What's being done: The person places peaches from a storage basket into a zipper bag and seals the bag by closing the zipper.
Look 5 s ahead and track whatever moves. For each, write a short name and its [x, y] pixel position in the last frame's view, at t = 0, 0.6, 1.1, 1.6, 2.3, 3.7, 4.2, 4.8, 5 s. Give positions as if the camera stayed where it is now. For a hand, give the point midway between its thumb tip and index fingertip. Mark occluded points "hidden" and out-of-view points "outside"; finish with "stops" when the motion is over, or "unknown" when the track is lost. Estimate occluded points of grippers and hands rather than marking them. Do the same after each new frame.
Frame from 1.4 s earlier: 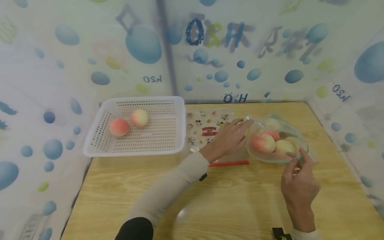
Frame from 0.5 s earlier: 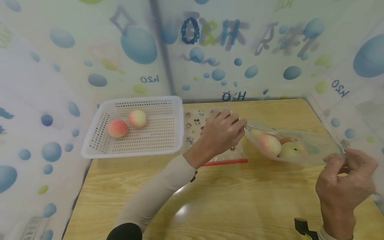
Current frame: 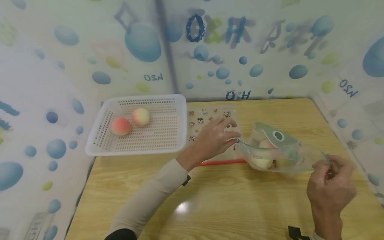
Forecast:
green cartoon zipper bag of peaches: [278, 151] [274, 158] [276, 164] [275, 163] [275, 164] [272, 163] [272, 163] stops
left hand: [236, 138] [231, 151] [228, 152] [225, 153] [223, 150] [231, 158] [228, 154] [227, 150] [227, 150]
right hand: [328, 160] [313, 171] [232, 155] [227, 156] [232, 160] [237, 166] [240, 169] [247, 172] [250, 176]

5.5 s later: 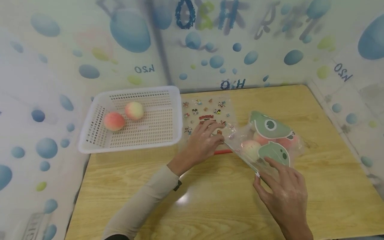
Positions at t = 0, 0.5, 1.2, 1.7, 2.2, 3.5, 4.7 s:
green cartoon zipper bag of peaches: [268, 151] [267, 151] [267, 150] [267, 151] [267, 152] [261, 159] [272, 135]
left hand: [221, 141] [218, 142] [215, 144] [216, 144] [214, 154] [194, 148] [193, 155]
right hand: [257, 174] [264, 178] [278, 187] [289, 192] [284, 200] [235, 161] [260, 149]

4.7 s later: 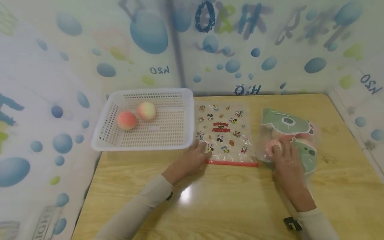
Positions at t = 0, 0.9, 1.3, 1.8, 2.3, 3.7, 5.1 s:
green cartoon zipper bag of peaches: [289, 145] [294, 133] [294, 138] stops
clear Mickey bag with red zipper: [224, 132] [226, 131] [225, 132] [222, 132] [224, 133] [227, 133] [234, 128]
left hand: [203, 160] [207, 158] [207, 158] [206, 151] [210, 151] [211, 147] [218, 138]
right hand: [275, 159] [282, 144] [254, 156] [231, 162] [237, 157] [242, 149] [267, 140]

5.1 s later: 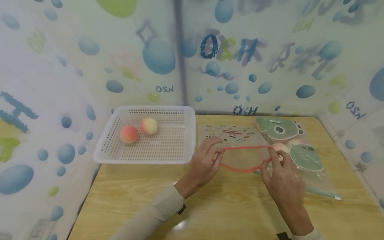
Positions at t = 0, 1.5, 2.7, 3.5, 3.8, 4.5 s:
clear Mickey bag with red zipper: [235, 143] [229, 145] stops
left hand: [219, 151] [214, 149] [170, 130] [156, 127] [152, 126] [149, 126]
right hand: [266, 155] [243, 156] [244, 158] stops

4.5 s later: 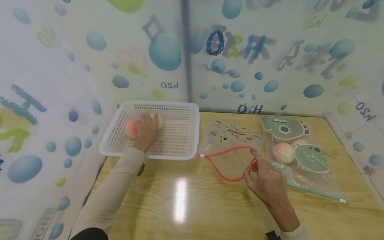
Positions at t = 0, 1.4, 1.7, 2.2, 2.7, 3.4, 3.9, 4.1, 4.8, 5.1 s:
clear Mickey bag with red zipper: [232, 146] [232, 144] [232, 143] [233, 140] stops
pale yellow peach with pink blush: [154, 122] [162, 129] [164, 129] [169, 131] [177, 132] [185, 135] [187, 138] [190, 140] [208, 150] [214, 154]
left hand: [153, 123] [160, 130] [163, 129] [168, 131] [175, 132] [181, 136] [184, 138] [187, 140] [206, 151] [211, 156]
right hand: [249, 159] [247, 156] [247, 155] [247, 154] [248, 153] [245, 152] [243, 151] stops

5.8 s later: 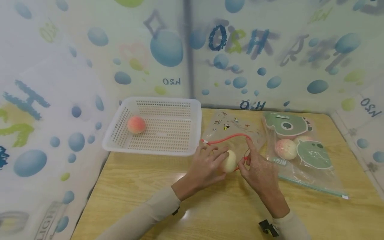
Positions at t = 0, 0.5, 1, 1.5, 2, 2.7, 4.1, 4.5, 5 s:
pale yellow peach with pink blush: [227, 161] [228, 161] [229, 139] [236, 124] stops
left hand: [224, 163] [224, 164] [220, 156] [211, 154] [197, 144] [159, 117] [136, 122] [135, 125] [139, 129]

